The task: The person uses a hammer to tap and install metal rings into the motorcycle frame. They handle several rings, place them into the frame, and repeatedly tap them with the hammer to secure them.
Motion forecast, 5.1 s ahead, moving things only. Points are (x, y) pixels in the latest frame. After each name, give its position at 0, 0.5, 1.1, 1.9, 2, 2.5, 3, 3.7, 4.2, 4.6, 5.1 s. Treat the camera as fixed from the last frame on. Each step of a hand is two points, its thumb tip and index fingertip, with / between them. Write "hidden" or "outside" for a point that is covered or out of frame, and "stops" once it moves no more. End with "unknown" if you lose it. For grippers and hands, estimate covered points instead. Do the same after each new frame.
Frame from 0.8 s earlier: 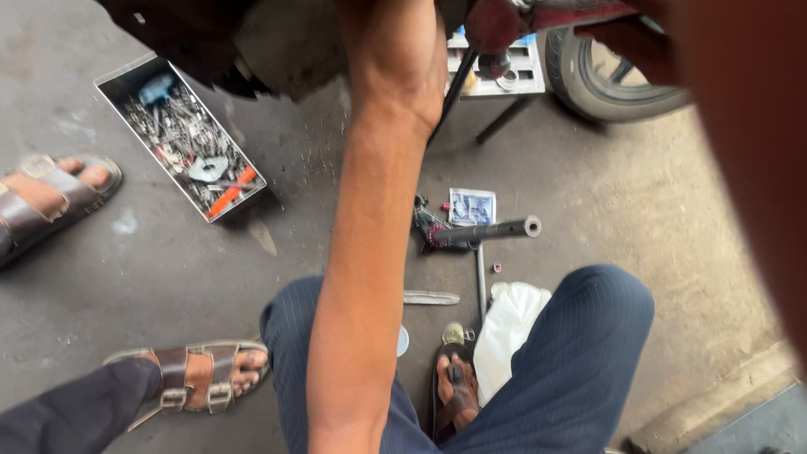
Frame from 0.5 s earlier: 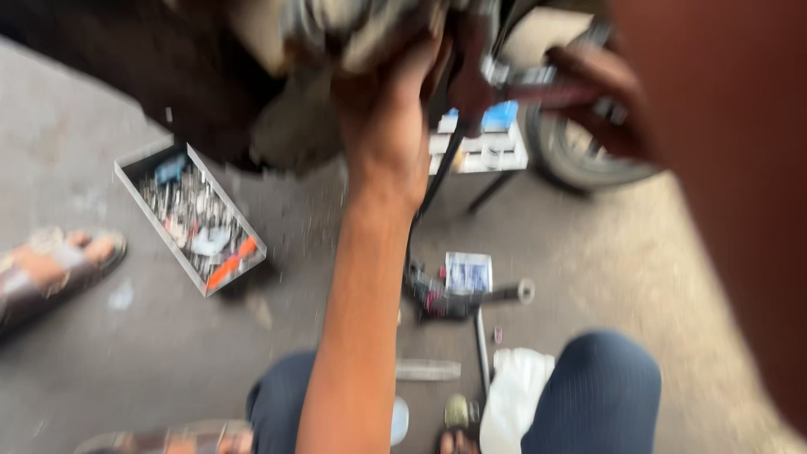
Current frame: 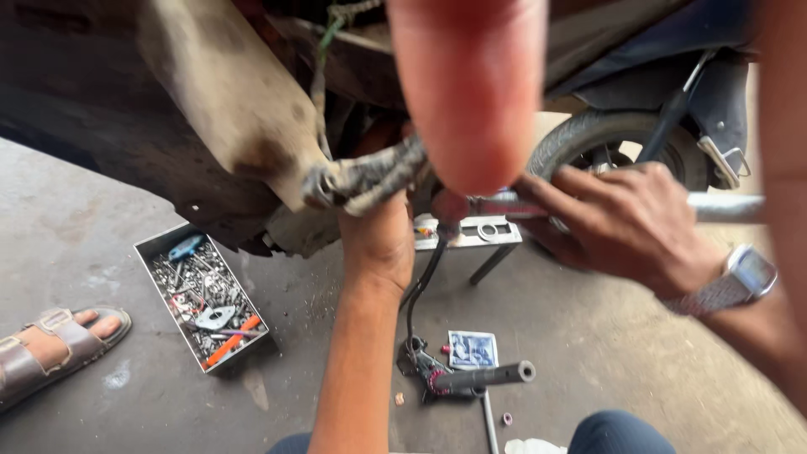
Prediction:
ball-peen hammer with steel handle: (530, 206) (559, 180) (539, 222) (549, 230) (540, 252) (591, 223) (569, 283) (544, 287) (530, 288) (538, 308) (529, 329)
left hand: (410, 150)/(416, 139) (414, 143)/(435, 133) (395, 148)/(425, 151) (416, 150)/(408, 133) (421, 142)/(404, 129) (392, 141)/(369, 130) (407, 125)/(418, 84) (413, 134)/(427, 84) (412, 140)/(439, 90) (387, 149)/(399, 105) (432, 157)/(405, 129)
right hand: (529, 223)/(518, 174) (576, 204)/(548, 142) (544, 253)/(516, 202) (538, 247)/(549, 211) (529, 269)/(546, 240) (561, 251)/(589, 248) (524, 294)/(529, 270) (508, 319)/(509, 294) (503, 323)/(503, 294) (505, 328)/(504, 297) (516, 348)/(510, 312)

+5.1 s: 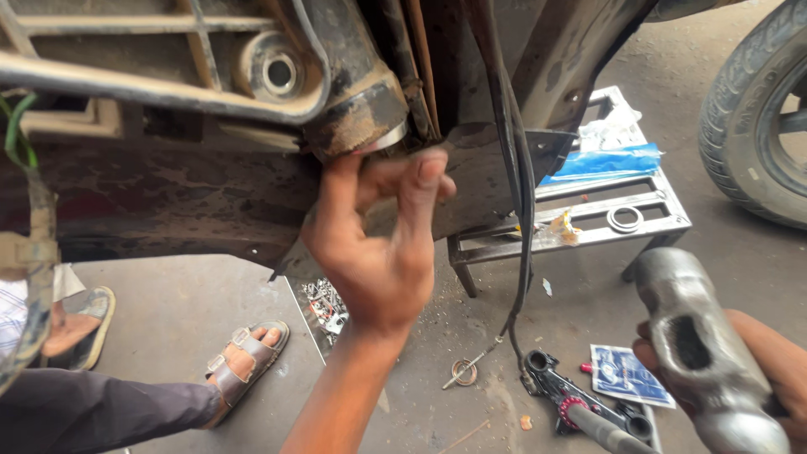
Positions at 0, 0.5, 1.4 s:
ball-peen hammer with steel handle: (700, 353) (686, 330) (415, 301)
left hand: (434, 163)/(397, 133) (424, 116)/(396, 108) (350, 160)/(454, 142)
right hand: (676, 380)/(666, 326) (652, 361)/(657, 312) (425, 393)/(409, 405)

